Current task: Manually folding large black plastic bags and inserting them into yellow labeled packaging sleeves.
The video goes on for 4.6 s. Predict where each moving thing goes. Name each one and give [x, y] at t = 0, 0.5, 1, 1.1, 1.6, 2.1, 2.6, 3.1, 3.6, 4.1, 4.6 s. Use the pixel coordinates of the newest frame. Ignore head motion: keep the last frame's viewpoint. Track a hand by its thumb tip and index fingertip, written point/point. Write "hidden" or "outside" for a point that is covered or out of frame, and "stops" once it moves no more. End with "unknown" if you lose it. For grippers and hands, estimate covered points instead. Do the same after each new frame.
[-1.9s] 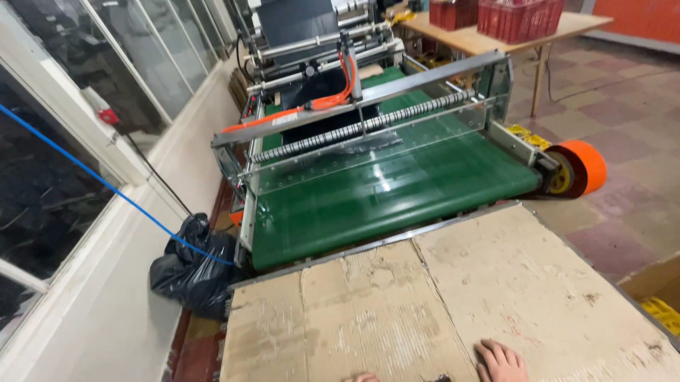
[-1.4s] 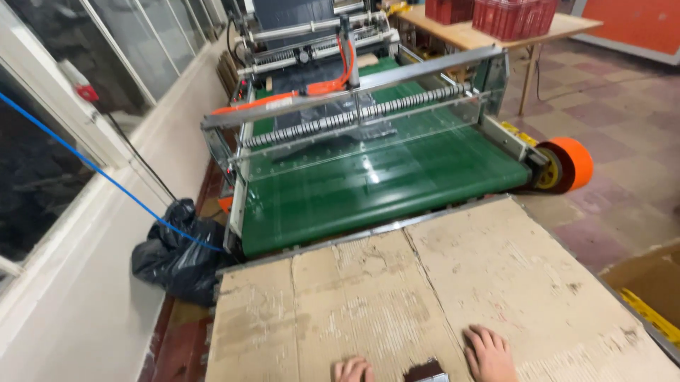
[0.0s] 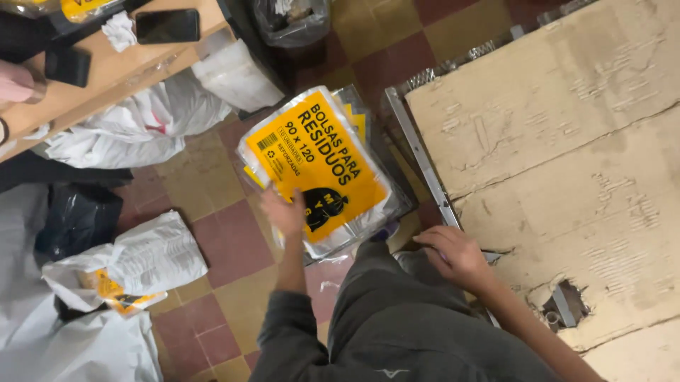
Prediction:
black plastic bag bundle: outside outside outside outside outside outside outside [672, 233] [630, 233] [616, 227] [606, 252]
left hand: [299, 190]/[272, 181] [576, 187]/[576, 182] outside/[677, 149] outside [661, 160]/[667, 153] outside [522, 125]/[492, 117] [520, 196]/[526, 173] [615, 217]/[652, 200] outside [600, 58]/[579, 80]
right hand: [426, 250]/[420, 238] [541, 288]/[539, 279] [559, 323]/[560, 315] [571, 335]/[572, 326] outside outside [661, 357]/[642, 354] [603, 336]/[642, 339] [640, 243]/[674, 230] outside outside

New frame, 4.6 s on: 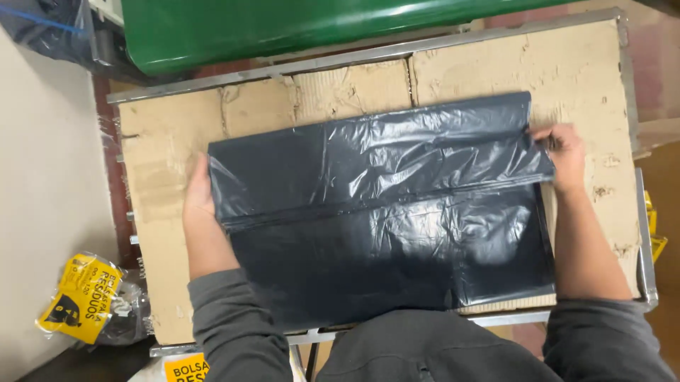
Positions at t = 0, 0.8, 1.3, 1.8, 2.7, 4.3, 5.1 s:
black plastic bag bundle: [385, 212] [370, 208] [366, 200] [366, 200] [410, 198] [457, 216] [416, 280]
yellow labeled packaging sleeve: [197, 370] [197, 370] [197, 370] hidden hidden outside [231, 279]
left hand: [196, 155]/[224, 151] [200, 195]/[198, 174] [359, 226]/[339, 194] [296, 259]/[270, 220] [341, 199]/[331, 201] outside [312, 257]/[307, 247]
right hand: [529, 145]/[532, 142] [569, 129]/[563, 122] [388, 227]/[388, 192] [461, 181]/[491, 153] [428, 242]/[411, 244] [524, 216]/[523, 211] [475, 266]/[468, 260]

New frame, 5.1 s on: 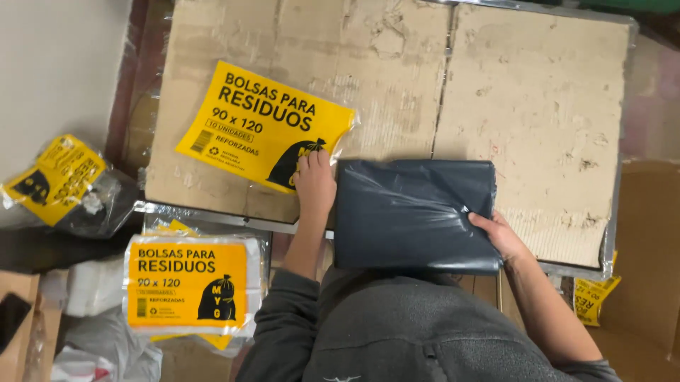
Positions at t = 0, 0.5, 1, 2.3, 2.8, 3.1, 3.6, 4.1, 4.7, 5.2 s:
black plastic bag bundle: [414, 215] [367, 178] [321, 198] [365, 205] [510, 279] outside outside hidden hidden hidden
yellow labeled packaging sleeve: [266, 127] [217, 135] [237, 83] [347, 143] [610, 272] outside outside hidden hidden hidden
left hand: [324, 169]/[323, 157] [275, 205]/[268, 199] [258, 164]/[254, 169] [312, 233]/[309, 232] unknown
right hand: [471, 215]/[464, 212] [420, 194]/[412, 197] [301, 212]/[282, 186] [415, 182]/[418, 190] [596, 324]/[646, 280] [679, 373]/outside outside [467, 189]/[477, 186] [448, 181]/[463, 178] [492, 151]/[502, 141]

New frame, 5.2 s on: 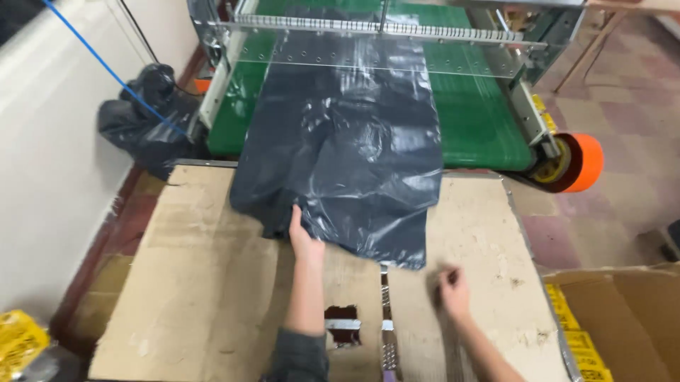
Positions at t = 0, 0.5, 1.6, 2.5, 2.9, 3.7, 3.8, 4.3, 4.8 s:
black plastic bag bundle: [340, 149] [340, 285] [373, 262] [388, 247] [403, 221] [388, 242] [393, 245] [387, 295] [384, 290]
right hand: [436, 273]/[443, 265] [476, 367]/[471, 355] [506, 358]/[518, 358] [377, 324]/[367, 302] [385, 292]/[370, 259] [463, 190]/[466, 181] [478, 198]/[481, 187] [525, 263]/[516, 256] [475, 221]/[477, 214]

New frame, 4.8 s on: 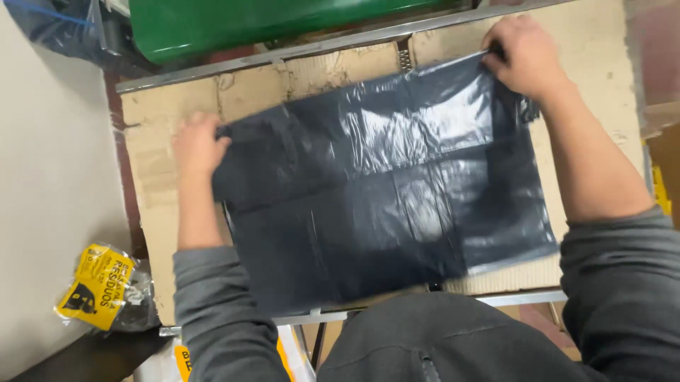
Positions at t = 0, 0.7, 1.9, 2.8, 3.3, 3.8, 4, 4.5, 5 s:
black plastic bag bundle: [382, 186] [377, 192] [416, 161] hidden hidden [425, 188] [407, 212] [461, 219] [417, 209]
yellow labeled packaging sleeve: [209, 362] [209, 362] [209, 362] [209, 362] [213, 364] [219, 373] [184, 376] [274, 190] [269, 198]
left hand: [226, 144]/[217, 128] [339, 217]/[337, 197] [345, 181]/[352, 194] [307, 291]/[299, 285] [271, 356]/[269, 356] outside [177, 375]/[170, 372] [327, 194]/[324, 186] [314, 249]/[308, 244]
right hand: [491, 65]/[495, 55] [406, 211]/[406, 187] [441, 207]/[423, 208] unknown

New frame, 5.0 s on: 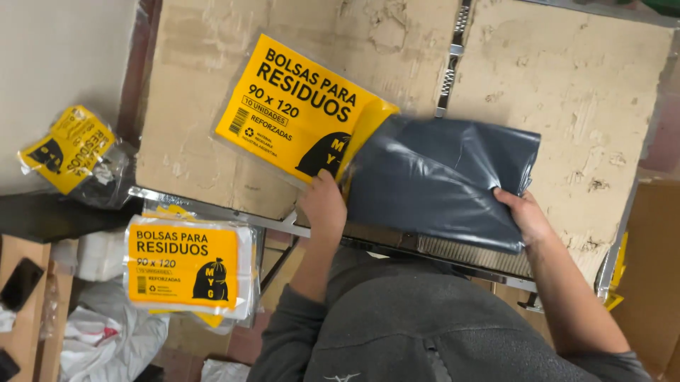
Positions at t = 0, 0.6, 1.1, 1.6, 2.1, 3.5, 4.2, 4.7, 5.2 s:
black plastic bag bundle: [441, 180] [374, 182] [393, 181] [397, 188] [576, 229] hidden hidden hidden hidden
black plastic bag bundle: hidden hidden hidden hidden hidden outside [401, 59] [424, 11] [407, 73]
yellow labeled packaging sleeve: [303, 115] [318, 66] [316, 62] [366, 96] outside hidden hidden hidden hidden
left hand: [330, 184]/[326, 177] [302, 129]/[294, 126] [307, 150]/[303, 153] [340, 196]/[337, 197] [457, 206]/[447, 206] outside outside [242, 129]/[233, 132] [233, 181]/[223, 184]
right hand: [492, 193]/[488, 190] [376, 222]/[369, 208] [419, 113]/[426, 104] [457, 157]/[455, 160] outside [536, 161]/[554, 146] [626, 182]/[613, 173] [560, 136]/[564, 141] [556, 202]/[562, 208]

